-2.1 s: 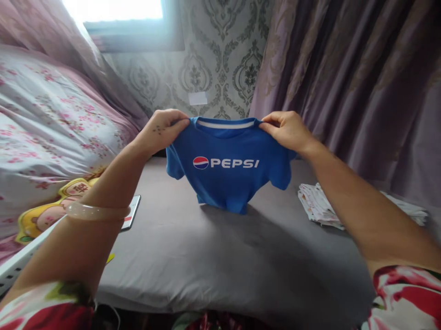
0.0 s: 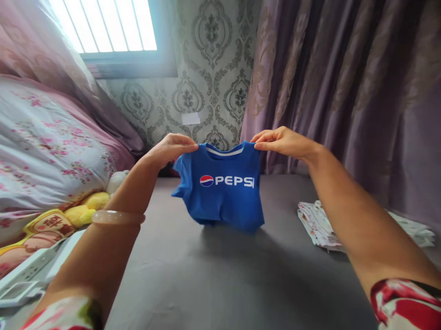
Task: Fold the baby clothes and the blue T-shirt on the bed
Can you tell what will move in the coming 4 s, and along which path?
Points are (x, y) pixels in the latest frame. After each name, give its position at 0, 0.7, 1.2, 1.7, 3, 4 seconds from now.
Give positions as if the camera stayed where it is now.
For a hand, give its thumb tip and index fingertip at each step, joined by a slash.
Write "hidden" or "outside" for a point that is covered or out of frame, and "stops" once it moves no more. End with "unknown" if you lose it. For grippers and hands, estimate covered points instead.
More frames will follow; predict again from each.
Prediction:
blue Pepsi T-shirt: (224, 190) (223, 185) (213, 204) (207, 293) (222, 227) (224, 224)
right hand: (256, 147)/(259, 150) (249, 134)/(250, 137) (277, 130)/(273, 122) (266, 150)/(258, 147) (235, 188)/(235, 190) unknown

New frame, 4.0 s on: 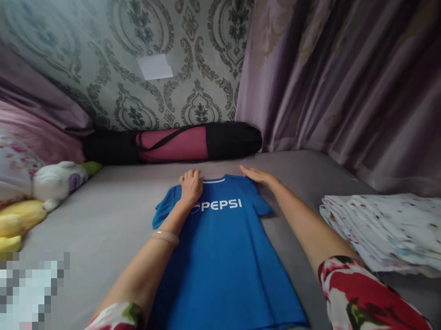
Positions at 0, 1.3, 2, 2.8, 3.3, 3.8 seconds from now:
blue Pepsi T-shirt: (220, 238) hidden (224, 247) (221, 247) (221, 247) (214, 253)
left hand: (204, 178)/(203, 173) (240, 190)/(237, 180) (240, 191)/(236, 181) (237, 190)/(236, 181) (220, 210)/(220, 196) outside/(122, 303)

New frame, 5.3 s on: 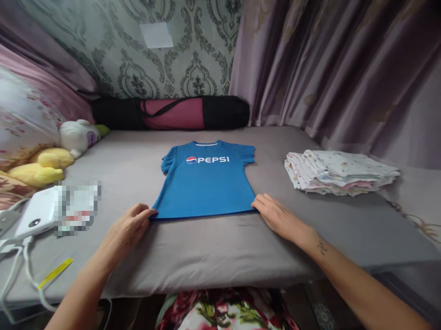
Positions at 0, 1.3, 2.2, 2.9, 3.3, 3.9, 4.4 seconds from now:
left hand: (150, 220)/(158, 213) (164, 192)/(166, 190) (181, 205)/(184, 191) (156, 163)/(158, 162) (164, 158)/(163, 158) (168, 157)/(165, 159) (158, 146)/(157, 145)
right hand: (262, 210)/(254, 215) (245, 192)/(249, 194) (240, 191)/(237, 178) (201, 182)/(204, 169) (194, 216)/(188, 198) (183, 151)/(184, 146) (177, 151)/(184, 144)

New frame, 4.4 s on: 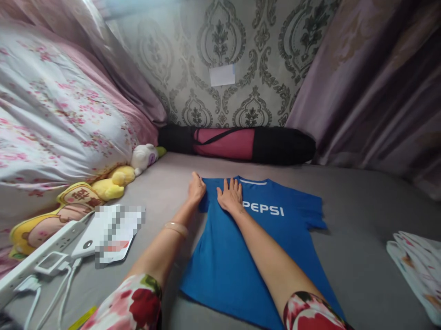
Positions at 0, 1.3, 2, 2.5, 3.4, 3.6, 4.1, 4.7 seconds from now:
left hand: (201, 178)/(200, 176) (200, 201)/(200, 206) (205, 217)/(203, 222) (206, 231)/(200, 235) (201, 254)/(192, 255) (194, 258)/(187, 261) (196, 267)/(183, 270) (188, 276)/(181, 278)
right hand: (219, 187)/(227, 179) (207, 205)/(204, 202) (212, 201)/(211, 198) (209, 200)/(209, 196) (208, 194)/(212, 185) (207, 193)/(212, 184) (211, 200)/(214, 189) (231, 212)/(230, 199)

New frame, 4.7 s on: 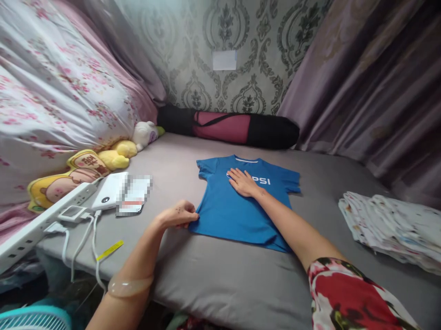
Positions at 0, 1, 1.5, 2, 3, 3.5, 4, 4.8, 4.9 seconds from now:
left hand: (198, 219)/(192, 221) (205, 214)/(190, 221) (204, 215)/(189, 222) (205, 218)/(190, 225) stops
right hand: (230, 180)/(228, 172) (257, 170)/(260, 165) (255, 163)/(255, 159) (275, 223)/(266, 206) (302, 242)/(306, 252) (266, 216)/(262, 201) (262, 180)/(266, 174) (259, 163)/(260, 160) (260, 166)/(265, 163)

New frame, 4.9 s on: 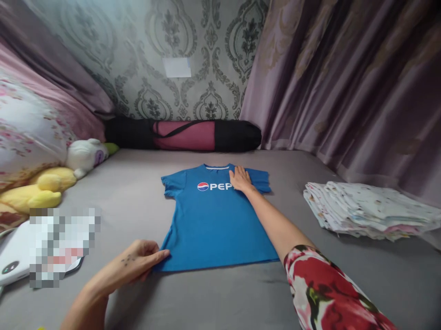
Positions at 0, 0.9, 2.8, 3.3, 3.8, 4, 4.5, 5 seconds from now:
left hand: (172, 252)/(151, 267) (166, 255)/(147, 275) (229, 197)/(221, 202) (273, 183)/(265, 180) (264, 175)/(263, 175) (258, 168)/(257, 169) (230, 165)/(228, 169) (229, 173)/(230, 171)
right hand: (230, 171)/(236, 167) (194, 199)/(196, 186) (276, 215)/(272, 219) (271, 229)/(273, 234) (270, 236)/(269, 237) (268, 237)/(267, 237) (259, 248)/(254, 249) (266, 256)/(256, 256)

